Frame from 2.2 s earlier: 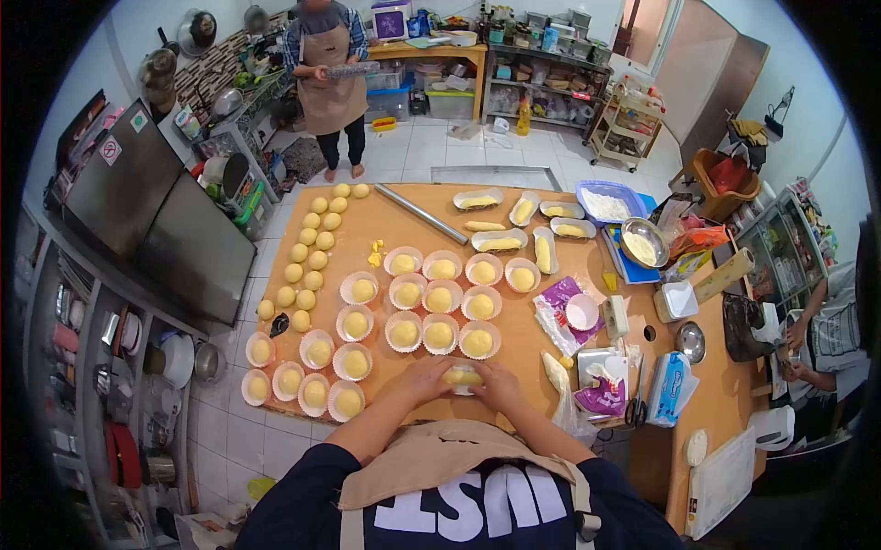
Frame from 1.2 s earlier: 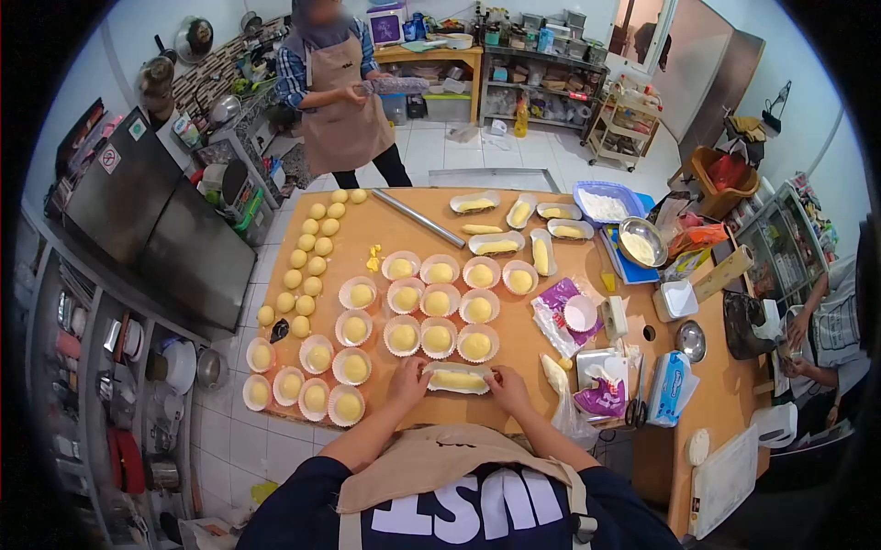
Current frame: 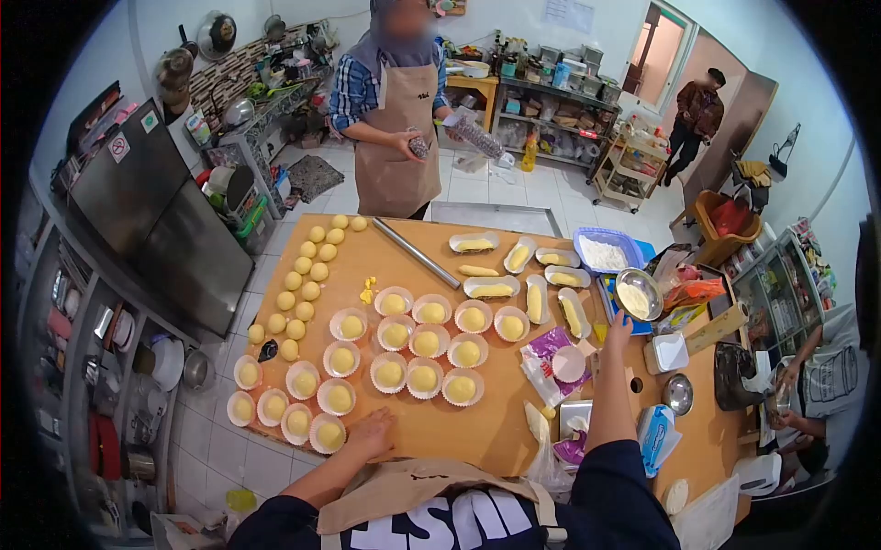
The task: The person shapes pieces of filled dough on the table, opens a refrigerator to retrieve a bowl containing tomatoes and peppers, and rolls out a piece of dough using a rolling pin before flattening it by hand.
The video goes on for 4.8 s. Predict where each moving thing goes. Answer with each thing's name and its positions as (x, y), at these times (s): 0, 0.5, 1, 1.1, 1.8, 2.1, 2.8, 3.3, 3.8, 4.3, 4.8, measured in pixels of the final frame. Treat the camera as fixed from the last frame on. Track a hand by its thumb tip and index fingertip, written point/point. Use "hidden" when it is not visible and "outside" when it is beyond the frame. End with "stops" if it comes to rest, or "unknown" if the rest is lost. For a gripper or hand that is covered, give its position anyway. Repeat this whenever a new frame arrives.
dough log in oblong paper liner: (566, 278) (566, 278) (566, 278) (566, 278) (566, 278) (564, 280) (551, 305) (446, 441) stops
left hand: (393, 450)/(393, 418) (392, 450)/(393, 417) (387, 451)/(393, 417) (385, 446)/(394, 418) (383, 444)/(395, 417) (387, 451)/(395, 420) (386, 441)/(397, 416) (435, 445)/(438, 432) stops
right hand: (620, 307)/(627, 316) (618, 313)/(619, 314) (591, 311)/(588, 313) (588, 307)/(586, 309) (586, 287)/(587, 292) (586, 289)/(586, 294) (572, 321)/(572, 309) (470, 440)/(470, 426) (458, 445)/(449, 428) (458, 446)/(455, 429) (456, 447)/(457, 427)

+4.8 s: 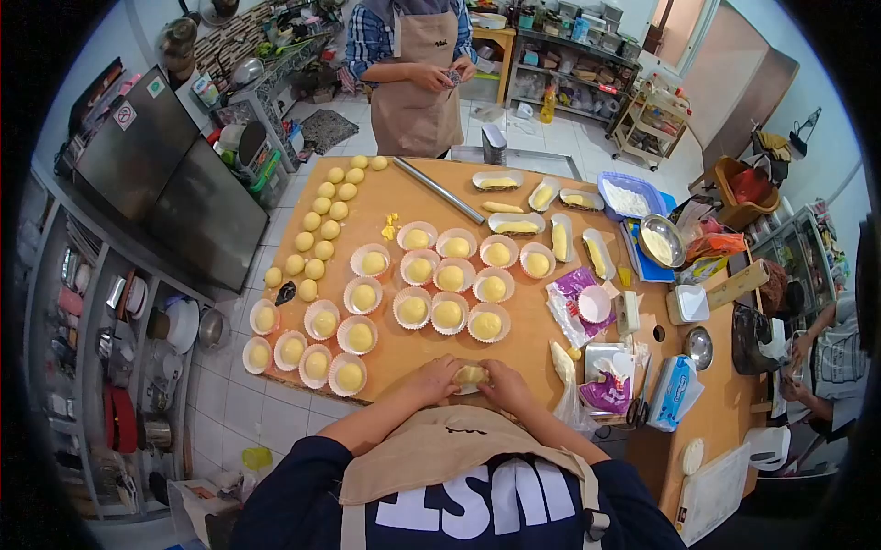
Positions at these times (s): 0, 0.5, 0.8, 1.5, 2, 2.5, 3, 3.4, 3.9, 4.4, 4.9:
left hand: (458, 389)/(462, 368) (451, 376)/(453, 370) (451, 378)/(455, 363) (443, 372)/(446, 362) (456, 372)/(452, 370) (460, 374)/(457, 371) (447, 373)/(447, 370) (451, 372)/(449, 368) (441, 366)/(444, 357) (436, 367)/(446, 356) (449, 376)/(451, 360)
right hand: (481, 387)/(483, 365) (491, 380)/(491, 373) (489, 382)/(488, 369) (495, 375)/(496, 368) (487, 370)/(489, 368) (473, 373)/(474, 369) (479, 372)/(480, 366) (477, 372)/(478, 362) (488, 371)/(487, 358) (488, 372)/(488, 362) (474, 382)/(474, 360)

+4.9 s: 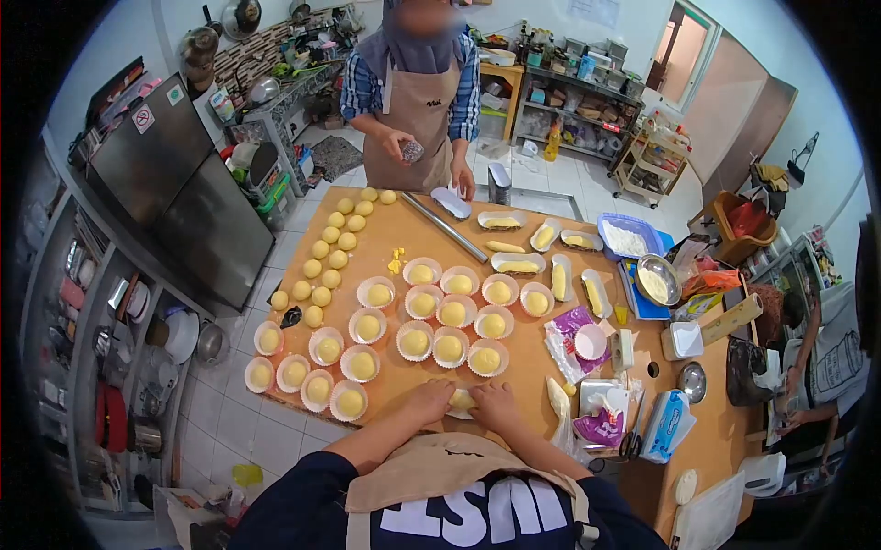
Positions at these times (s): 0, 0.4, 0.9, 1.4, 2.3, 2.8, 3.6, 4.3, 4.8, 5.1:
left hand: (447, 407)/(450, 392) (446, 410)/(450, 393) (451, 413)/(450, 393) (444, 397)/(441, 385) (435, 406)/(436, 389) (434, 405)/(433, 388) (451, 410)/(456, 389) (446, 409)/(447, 389) (432, 409)/(432, 395) (441, 410)/(443, 392)
right hand: (472, 414)/(472, 392) (475, 414)/(473, 403) (483, 408)/(471, 397) (467, 417)/(464, 399) (474, 399)/(474, 390) (474, 400)/(475, 390) (473, 408)/(470, 392) (478, 409)/(478, 393) (483, 399)/(485, 394) (496, 395)/(495, 392)

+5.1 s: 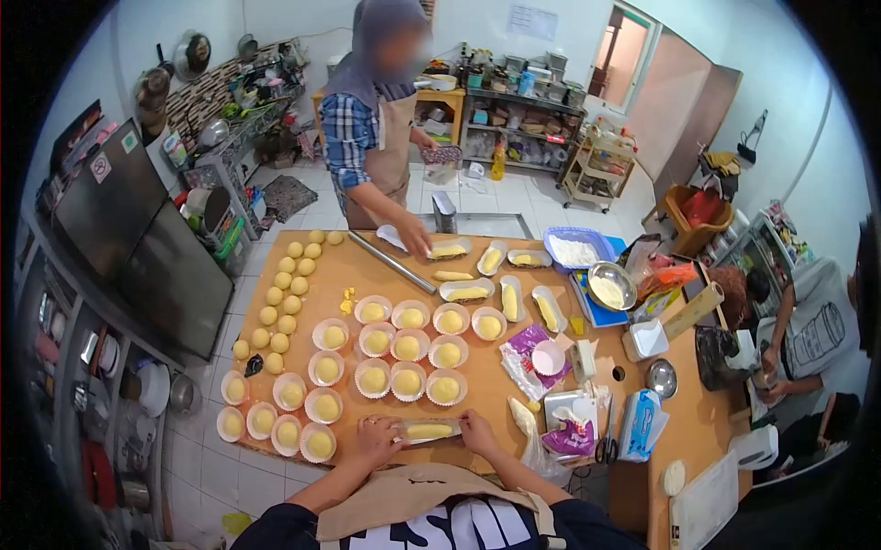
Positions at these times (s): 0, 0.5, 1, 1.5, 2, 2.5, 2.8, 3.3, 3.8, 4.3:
dough log in oblong paper liner: (429, 432) (522, 336) (560, 289) stops
dough log in oblong paper liner: (527, 258) (527, 258) (527, 258) (527, 258) (527, 259) (507, 275) (443, 408) (420, 445) stops
left hand: (407, 443)/(406, 425) (386, 452)/(376, 429) (389, 461)/(377, 430) (392, 460)/(376, 430) (381, 457)/(370, 439) (387, 458)/(376, 435) (406, 407)/(411, 406) (405, 444)/(410, 432) (413, 458)/(420, 438) (409, 457)/(413, 441)
right hand: (461, 421)/(460, 418) (547, 360)/(545, 354) (594, 277)/(598, 283) (524, 278)/(525, 286) (528, 266)/(526, 263) (513, 295)/(514, 292) (444, 426)/(445, 422) (435, 448)/(431, 439) (432, 452)/(426, 435) (427, 457)/(422, 441)

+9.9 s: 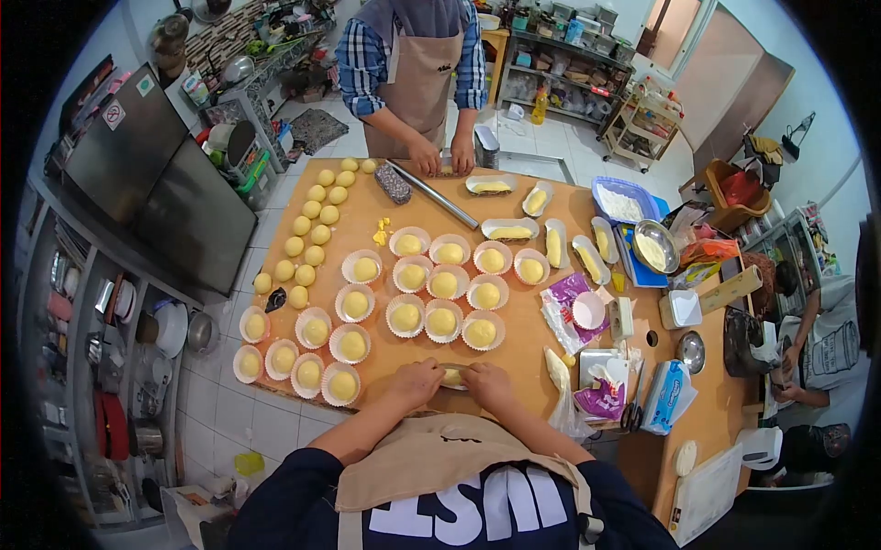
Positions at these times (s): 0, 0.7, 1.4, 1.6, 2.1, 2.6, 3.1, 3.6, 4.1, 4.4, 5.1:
left hand: (438, 379)/(438, 375) (441, 386)/(439, 373) (445, 388)/(448, 371) (442, 382)/(447, 369) (438, 389)/(440, 374) (446, 383)/(450, 370) (446, 388)/(451, 370) (443, 386)/(448, 371) (436, 381)/(439, 371) (445, 385)/(451, 375) (423, 372)/(419, 365)
right hand: (465, 384)/(467, 377) (465, 387)/(464, 371) (468, 388)/(464, 371) (467, 388)/(466, 372) (476, 382)/(474, 369) (466, 383)/(462, 369) (466, 388)/(465, 369) (469, 389)/(464, 371) (476, 387)/(473, 369) (469, 386)/(465, 370) (488, 376)/(491, 367)

